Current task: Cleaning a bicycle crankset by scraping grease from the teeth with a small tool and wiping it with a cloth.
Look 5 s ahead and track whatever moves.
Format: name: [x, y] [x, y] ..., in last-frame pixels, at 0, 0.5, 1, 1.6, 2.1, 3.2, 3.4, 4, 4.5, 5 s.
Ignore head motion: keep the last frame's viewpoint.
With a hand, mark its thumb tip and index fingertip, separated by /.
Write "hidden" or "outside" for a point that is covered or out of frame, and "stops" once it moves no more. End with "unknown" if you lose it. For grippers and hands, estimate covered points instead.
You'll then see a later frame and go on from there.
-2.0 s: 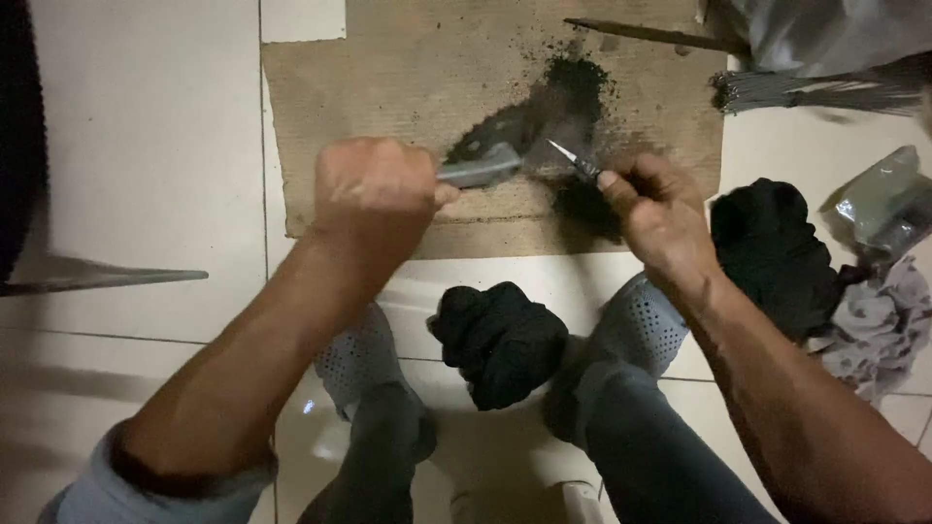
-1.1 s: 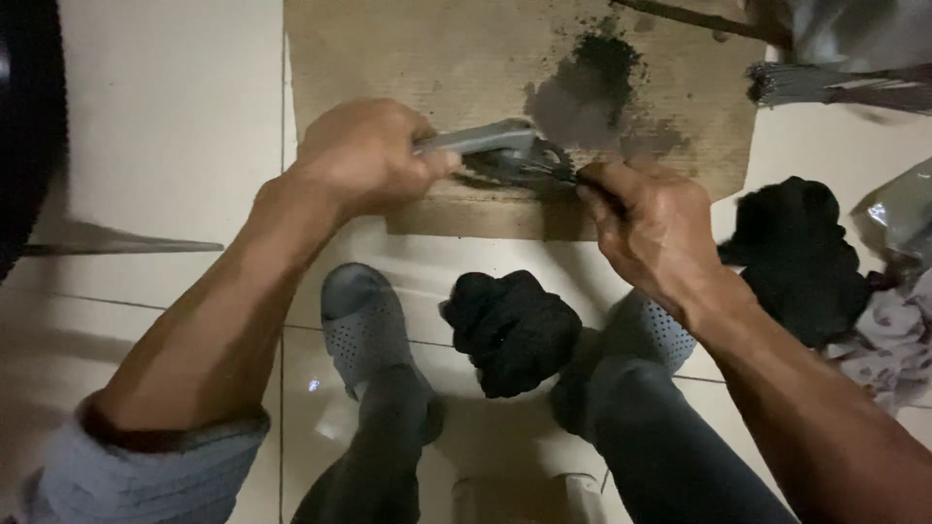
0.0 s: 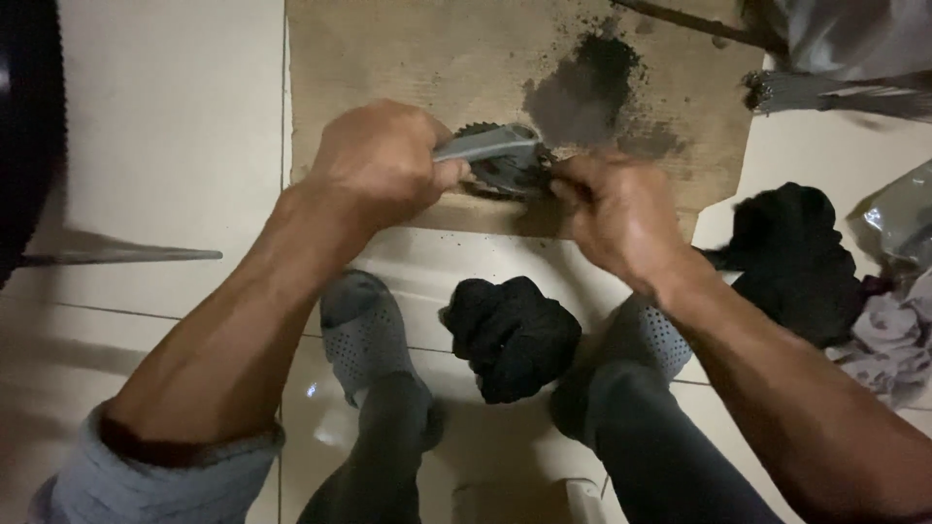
bicycle crankset: [499, 153] [502, 159] [493, 170] [491, 169] [497, 166] [479, 121] [467, 127] [481, 157] [477, 157] [473, 160]
small dark screwdriver: [550, 173] [555, 185] [567, 223] [601, 185] [573, 167] [582, 254] [579, 263] [564, 292] stops
steel wool scrubber: [618, 200] [618, 200] [618, 200] [618, 200] [618, 200] [618, 200] [618, 200] [618, 200] [603, 221] [582, 245]
left hand: [467, 168]/[437, 185] [453, 183]/[446, 170] [456, 204]/[439, 187] [411, 140]/[413, 176] [438, 128]/[435, 148] [419, 165]/[430, 193] [411, 177]/[421, 218] [442, 200]/[451, 245] [443, 209]/[452, 248] [437, 215]/[439, 248]
right hand: [561, 183]/[549, 180] [561, 191]/[549, 193] [574, 224]/[565, 220] [603, 201]/[603, 188] [581, 162]/[585, 175] [597, 268]/[593, 254] [605, 297]/[600, 270] [601, 225]/[641, 165] [596, 249]/[610, 204] [585, 273]/[593, 215]

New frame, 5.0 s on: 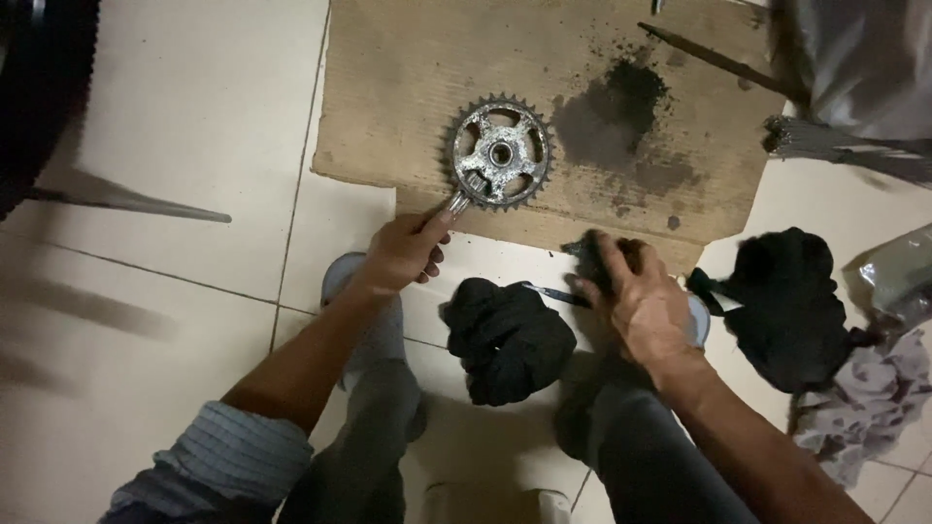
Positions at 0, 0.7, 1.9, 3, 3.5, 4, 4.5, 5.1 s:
bicycle crankset: [494, 160] [491, 158] [482, 119] [544, 109] [572, 97] [572, 97] [603, 99] [531, 43]
steel wool scrubber: [591, 258] [597, 260] [613, 274] stops
black cloth: [508, 339] [508, 339] [489, 342] [586, 110] [626, 82] [642, 82] [714, 48] [691, 158]
left hand: [451, 209]/[447, 242] [450, 206]/[445, 242] [453, 208]/[475, 235] [542, 257]/[536, 267] [560, 262]/[534, 306] [542, 255]/[535, 278] [566, 246]/[549, 258] [496, 125]/[516, 199]
right hand: [586, 286]/[601, 231] [594, 286]/[588, 248] [503, 381]/[488, 325] [575, 117]/[620, 50] [618, 90]/[617, 75] [616, 82]/[647, 41] outside [749, 88]/[708, 102]

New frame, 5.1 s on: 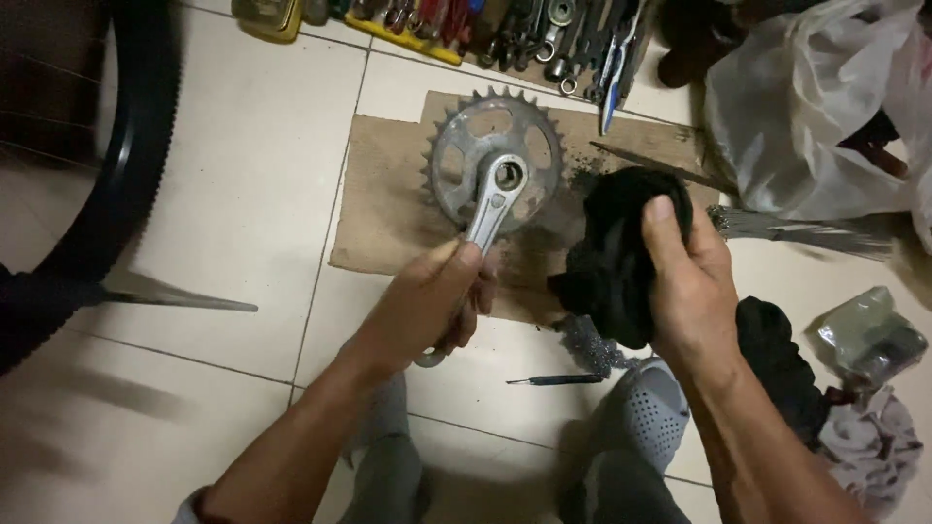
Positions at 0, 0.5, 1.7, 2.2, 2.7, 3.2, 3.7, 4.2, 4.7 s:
bicycle crankset: [494, 178] [511, 214] [519, 193] [523, 195] [497, 213] [519, 228] [524, 235] [525, 238] [508, 283]
black cloth: [619, 250] [587, 217] [551, 253] [587, 175] [610, 268] [576, 213] [574, 211] [573, 220] [530, 222]
left hand: [472, 234]/[492, 285] [492, 275]/[498, 325] [495, 251]/[505, 300] [509, 271]/[505, 317] [469, 260]/[484, 311] [495, 282]/[498, 333] [517, 309]/[491, 346] [533, 301]/[505, 339] [520, 312]/[509, 320]
right hand: [652, 201]/[629, 209] [561, 238]/[551, 198] [521, 271]/[545, 242] [568, 184]/[616, 152] [599, 276]/[625, 216] [583, 226]/[578, 197] [570, 203]/[582, 178] [566, 216]/[586, 191] [519, 224]/[522, 203]

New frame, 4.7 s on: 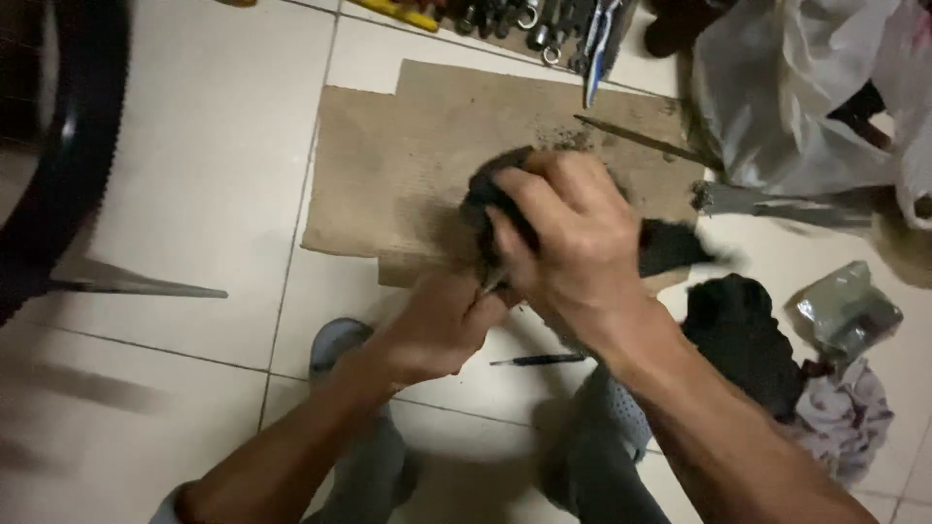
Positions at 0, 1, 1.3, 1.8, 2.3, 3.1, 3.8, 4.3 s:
bicycle crankset: [491, 262] [486, 191] [482, 181] [488, 192] [482, 234] [463, 237] stops
small dark screwdriver: [540, 360] [540, 360] [540, 360] [540, 360] [535, 357] [519, 216] [496, 192] [491, 198]
black cloth: [513, 196] [537, 250] [595, 225] [530, 423] [525, 415] stops
left hand: [504, 293]/[493, 301] [471, 254]/[473, 306] [467, 252]/[473, 298] [470, 261]/[466, 304] [467, 271]/[460, 312] [455, 243]/[437, 272] [444, 279]/[429, 260] [447, 276]/[430, 263]
right hand: [500, 198]/[504, 175] [532, 236]/[530, 214] [595, 204]/[610, 170] [496, 386]/[491, 374] [548, 361]/[542, 351] [520, 229]/[536, 230] [509, 204]/[517, 204] [505, 210]/[515, 214]

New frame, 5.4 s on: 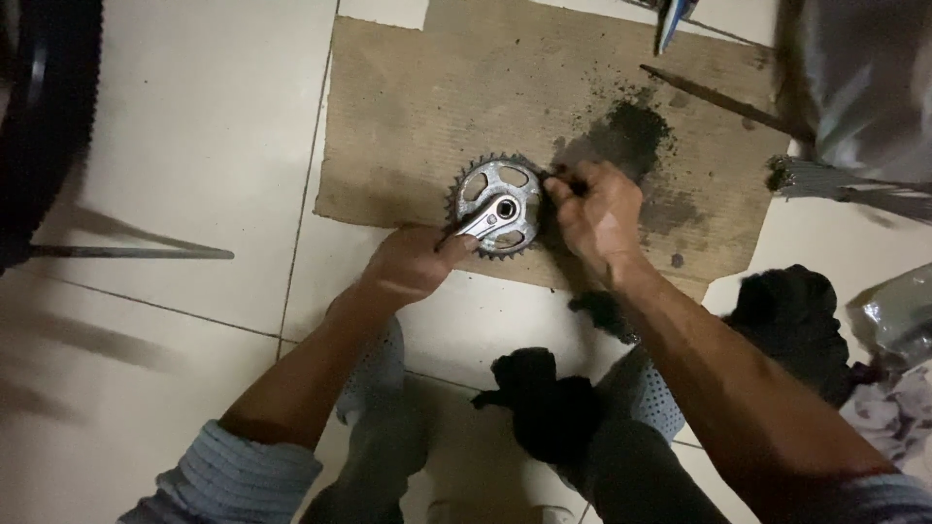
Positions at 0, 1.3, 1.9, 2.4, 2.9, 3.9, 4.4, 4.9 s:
bicycle crankset: [495, 211] [472, 195] [469, 191] [476, 192] [479, 189] [493, 198] stops
small dark screwdriver: [545, 173] [539, 227] [529, 228] [531, 266] [540, 251] [559, 240] [544, 224] [549, 222]
left hand: [472, 259]/[461, 240] [447, 223]/[449, 266] [432, 226]/[453, 263] [442, 235]/[488, 272] [476, 275]/[474, 271] [470, 263]/[462, 283] [465, 256]/[463, 265] [461, 262]/[456, 261]
right hand: [551, 181]/[564, 185] [544, 238]/[542, 233] [529, 237]/[529, 230] [519, 271]/[518, 266] [540, 265]/[542, 254] [556, 242]/[551, 236] [544, 230]/[546, 227] [549, 226]/[550, 220]

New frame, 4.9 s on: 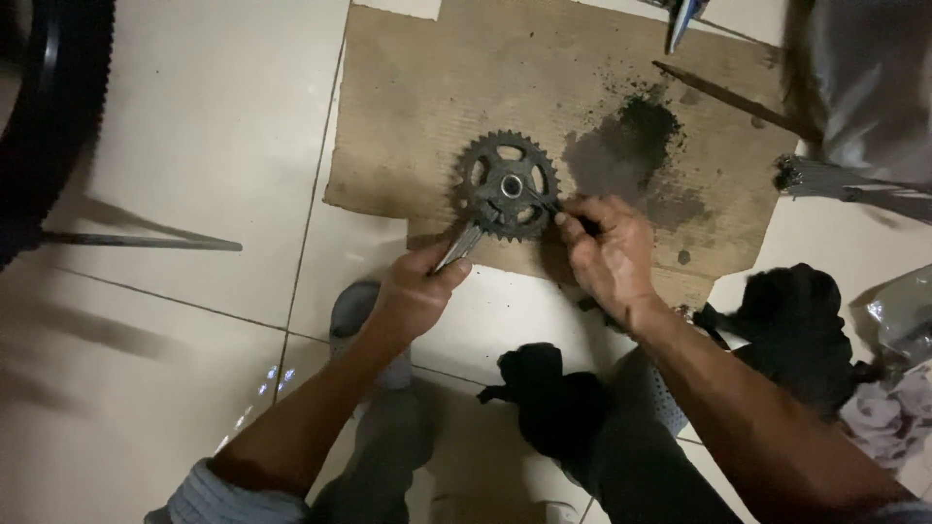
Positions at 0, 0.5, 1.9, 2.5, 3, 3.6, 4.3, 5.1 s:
small dark screwdriver: [561, 214] [559, 197] [553, 180] [537, 166] [537, 171] [536, 168] [535, 173] [529, 164]
left hand: [472, 253]/[466, 253] [455, 241]/[456, 238] [435, 237]/[438, 243] [438, 248]/[439, 251] [456, 241]/[451, 244] [448, 234]/[446, 247] [453, 244]/[444, 241] [450, 245]/[442, 252]
right hand: [560, 218]/[562, 213] [560, 198]/[561, 193] [560, 185]/[559, 179] [538, 169]/[538, 164] [541, 177]/[544, 173] [535, 176]/[537, 169] [536, 180]/[539, 173] [532, 166]/[533, 161]

